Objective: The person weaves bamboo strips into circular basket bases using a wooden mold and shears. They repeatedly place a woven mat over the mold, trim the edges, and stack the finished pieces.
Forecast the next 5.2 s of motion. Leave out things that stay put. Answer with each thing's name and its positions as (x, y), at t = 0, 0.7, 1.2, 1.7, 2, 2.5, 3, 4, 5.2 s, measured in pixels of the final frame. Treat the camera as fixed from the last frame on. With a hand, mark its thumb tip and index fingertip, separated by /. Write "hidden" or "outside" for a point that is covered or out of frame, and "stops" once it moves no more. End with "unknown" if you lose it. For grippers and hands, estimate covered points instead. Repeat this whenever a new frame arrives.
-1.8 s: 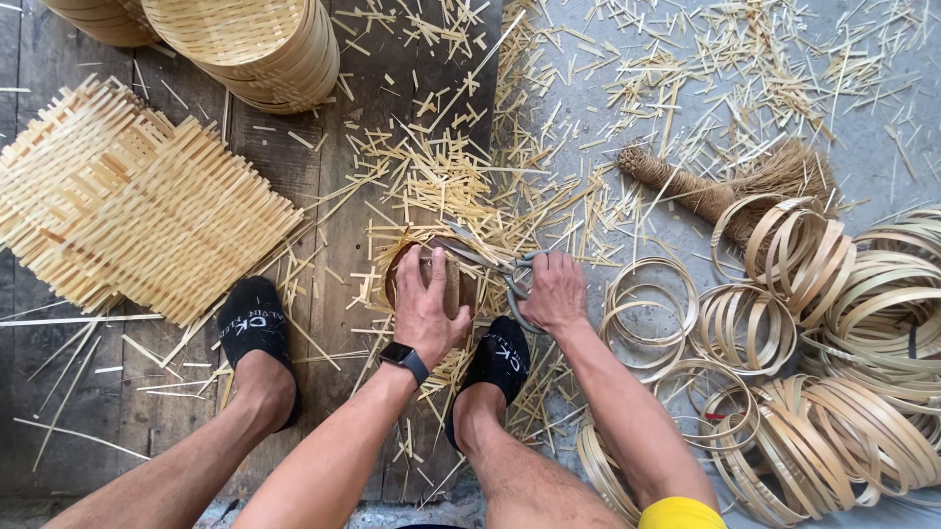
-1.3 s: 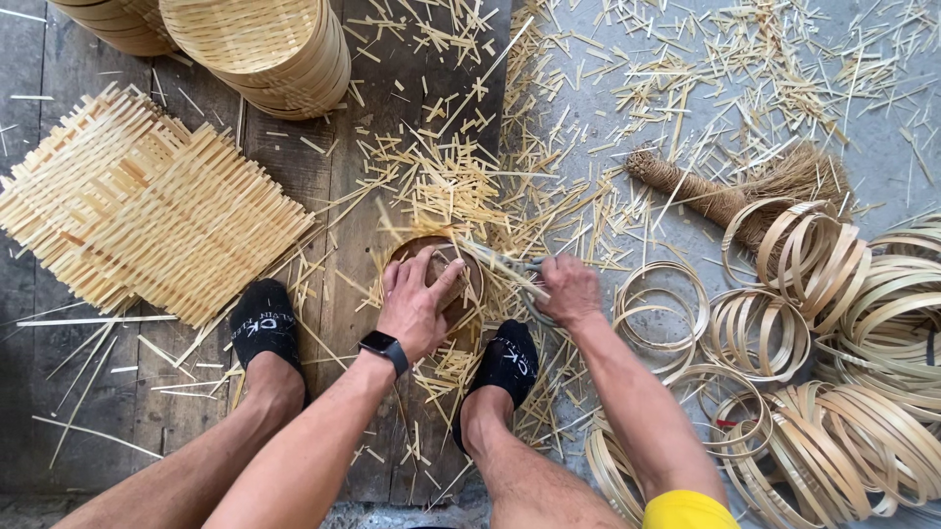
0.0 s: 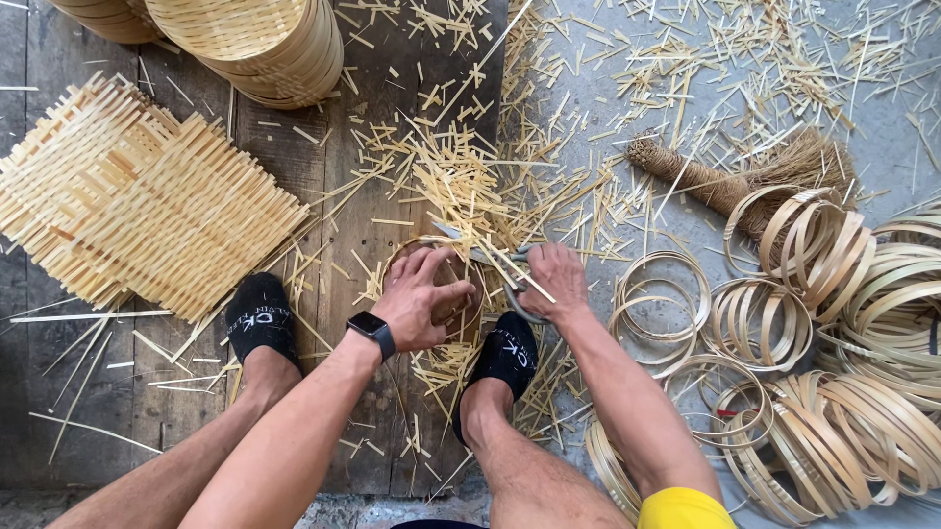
large metal shears: (500, 263) (514, 267) (567, 248) (612, 257) stops
round wooden mold with block handle: (438, 288) (444, 283) (465, 286) (455, 299) (453, 298) (460, 295) (449, 285) (493, 283) (555, 314)
round woven bamboo basket base: (435, 287) (441, 283) (470, 282) (465, 294) (464, 294) (472, 289) (460, 283) (456, 257) (445, 249)
left hand: (437, 334)/(471, 291) (446, 325)/(458, 257) (461, 315)/(481, 256) (464, 241)/(454, 234) (449, 244)/(457, 236) (464, 233)/(456, 231) (443, 276)/(437, 274) (441, 283)/(443, 268) (402, 269)/(397, 263)
right hand: (532, 280)/(538, 263) (537, 278)/(558, 270) (574, 280)/(592, 274) (497, 286)/(500, 281) (495, 282)/(498, 286) (491, 286)/(493, 290) (489, 295)/(494, 294) (517, 297)/(523, 280) (597, 325)/(555, 285)

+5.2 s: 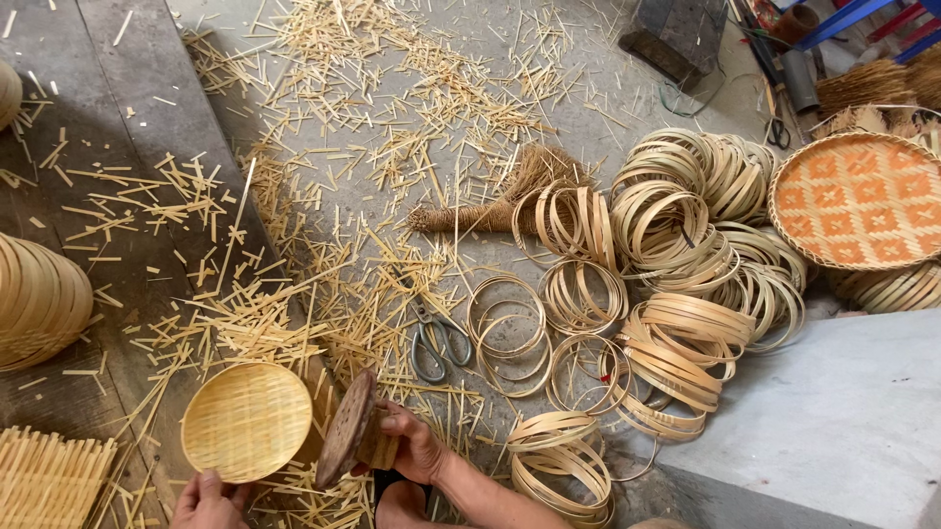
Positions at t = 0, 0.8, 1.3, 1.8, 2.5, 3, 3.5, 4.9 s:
round wooden mold with block handle: (357, 429) (343, 435) (340, 433) (319, 437) (248, 426) (251, 430) hidden hidden
round woven bamboo basket base: (247, 422) outside outside outside stops
woven bamboo mat: (47, 482) (47, 482) (47, 482) (47, 482) outside outside (151, 471) (181, 471)
left hand: (207, 471)/(203, 466) outside/(14, 314) outside (1, 392)/(12, 349) (20, 524)/outside outside (256, 501)/(238, 462) (234, 418)/(205, 386)
right hand: (391, 419)/(353, 399) (378, 423)/(344, 416) (375, 420)/(341, 423) (354, 424)/(317, 417) (297, 412)/(297, 430) (315, 404)/(307, 418) (293, 409)/(294, 395) (265, 372)/(272, 329)

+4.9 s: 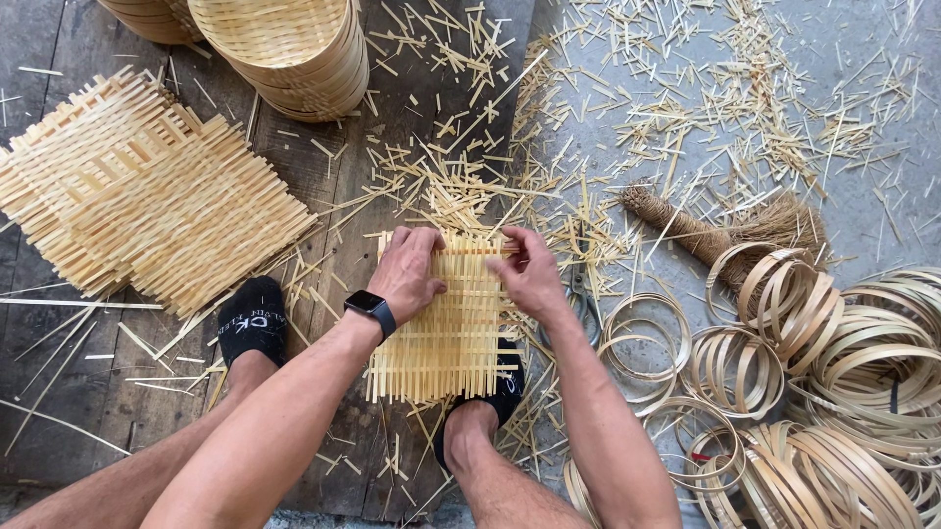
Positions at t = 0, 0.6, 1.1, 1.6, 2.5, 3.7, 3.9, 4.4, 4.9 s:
woven bamboo mat: (438, 317) (436, 316) (446, 311) (435, 304) stops
thin bamboo ring: hidden hidden hidden hidden hidden (621, 352) (604, 437) (488, 499) (456, 303)
left hand: (442, 286)/(439, 248) (438, 280)/(435, 250) (410, 296)/(367, 250) (378, 295)/(359, 265) (412, 346)/(449, 293) (543, 364)/(565, 329) (578, 380)/(586, 349) (427, 301)/(421, 393) (347, 248)/(391, 265)
right hand: (486, 268)/(505, 234) (505, 265)/(505, 268) (508, 310)/(529, 292) (486, 314)/(488, 298) (486, 303)/(491, 293) (642, 376)/(635, 364) (623, 386)/(635, 358) (453, 420)/(465, 418) (582, 312)/(530, 300)

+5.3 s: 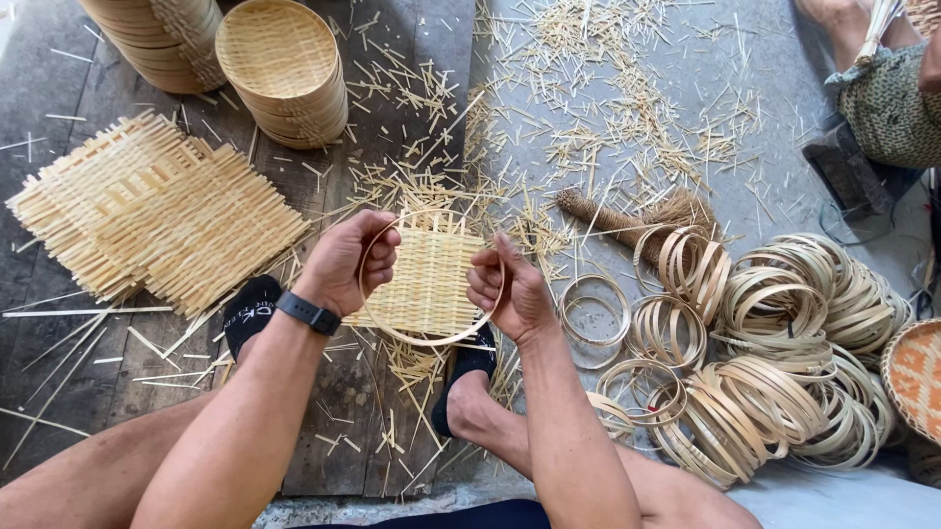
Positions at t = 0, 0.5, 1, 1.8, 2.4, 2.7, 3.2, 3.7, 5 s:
woven bamboo mat: (422, 279) (422, 279) (422, 279) (422, 279) (422, 279) (422, 279) (421, 257) (415, 256) (407, 267)
thin bamboo ring: (432, 278) (413, 269) (413, 280) (414, 277) (413, 275) (410, 275) (418, 269) (415, 258) (406, 268)
left hand: (390, 217)/(383, 232) (367, 218)/(367, 230) (367, 268)/(364, 259) (369, 267)/(365, 260) (365, 261)/(366, 255) (370, 250)/(369, 242) (411, 231)/(411, 233) (414, 218)/(409, 222) (371, 238)/(370, 247)
right hand: (506, 237)/(479, 262) (476, 260)/(467, 264) (459, 277)/(460, 269) (457, 275)/(462, 268) (459, 277)/(462, 271) (448, 269)/(460, 260) (396, 315)/(395, 264) (423, 222)/(420, 218) (382, 219)/(388, 232)

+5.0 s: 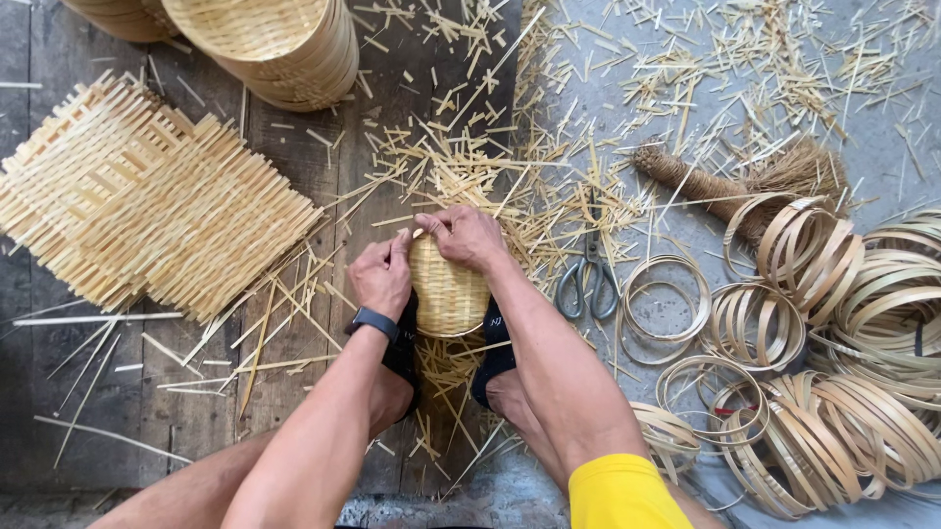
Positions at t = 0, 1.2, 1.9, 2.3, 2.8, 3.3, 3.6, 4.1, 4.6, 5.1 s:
large metal shears: (590, 267) (582, 276) (585, 301) (519, 310) (561, 311) (531, 298) (504, 308) (521, 299) (526, 307) (524, 272)
round wooden mold with block handle: hidden (443, 286) (456, 286) (449, 277) (449, 295) (440, 296) (437, 298) (441, 301) (455, 276) (466, 276)
woven bamboo mat: (447, 282) (443, 283) (454, 286) (448, 279) (445, 295) (437, 295) (434, 299) (439, 299) (453, 273) (464, 274)
thin bamboo ring: (447, 282) (443, 286) (451, 287) (446, 279) (443, 297) (435, 296) (433, 299) (438, 299) (453, 274) (464, 275)
left hand: (406, 238)/(406, 245) (428, 346)/(443, 332) (470, 327)/(480, 267) (461, 317)/(462, 254) (433, 343)/(469, 289) (424, 333)/(467, 311) (432, 346)/(460, 318) (441, 345)/(459, 310) (497, 294)/(429, 249) (496, 305)/(456, 240)
right hand: (417, 222)/(426, 229) (571, 312)/(601, 294) (559, 338)/(567, 334) (502, 339)/(512, 346) (533, 336)/(543, 337) (509, 330)/(523, 337) (495, 334)/(522, 343) (510, 326)/(535, 334) (529, 338)/(556, 327) (544, 299)/(567, 294)

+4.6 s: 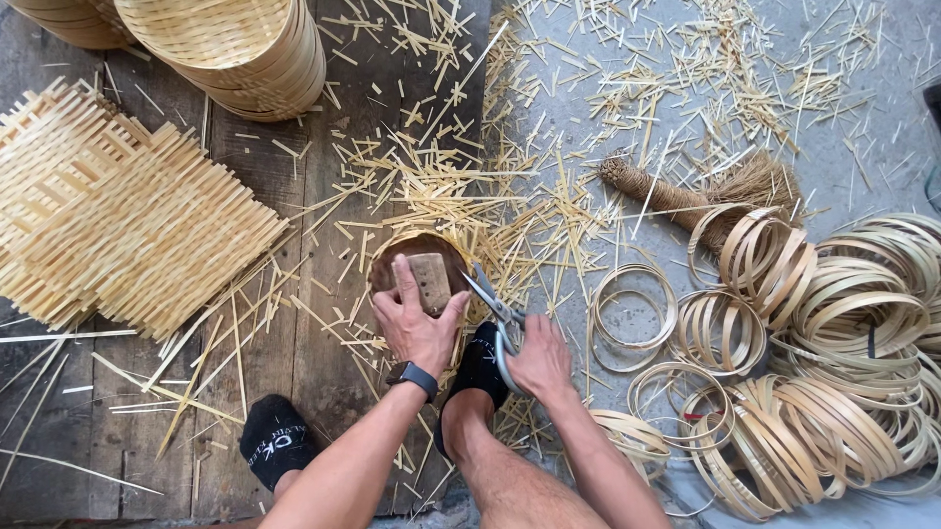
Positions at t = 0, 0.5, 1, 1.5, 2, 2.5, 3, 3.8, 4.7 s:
large metal shears: (497, 309) (495, 274) (496, 272) (501, 273) (498, 273) (495, 273) stops
left hand: (465, 296)/(395, 252) (465, 308)/(422, 243) (440, 328)/(452, 257) (413, 325)/(466, 282) (429, 330)/(416, 254) (410, 333)/(431, 255) (430, 311)/(388, 241) (422, 334)/(443, 271) (442, 332)/(440, 265)
right hand: (500, 339)/(527, 327) (515, 300)/(537, 295) (522, 291)/(534, 283) (528, 284)/(539, 279) (527, 283)/(534, 281) (524, 282)/(534, 280) (514, 282)/(530, 277) (519, 280)/(530, 276) (512, 288)/(526, 283)

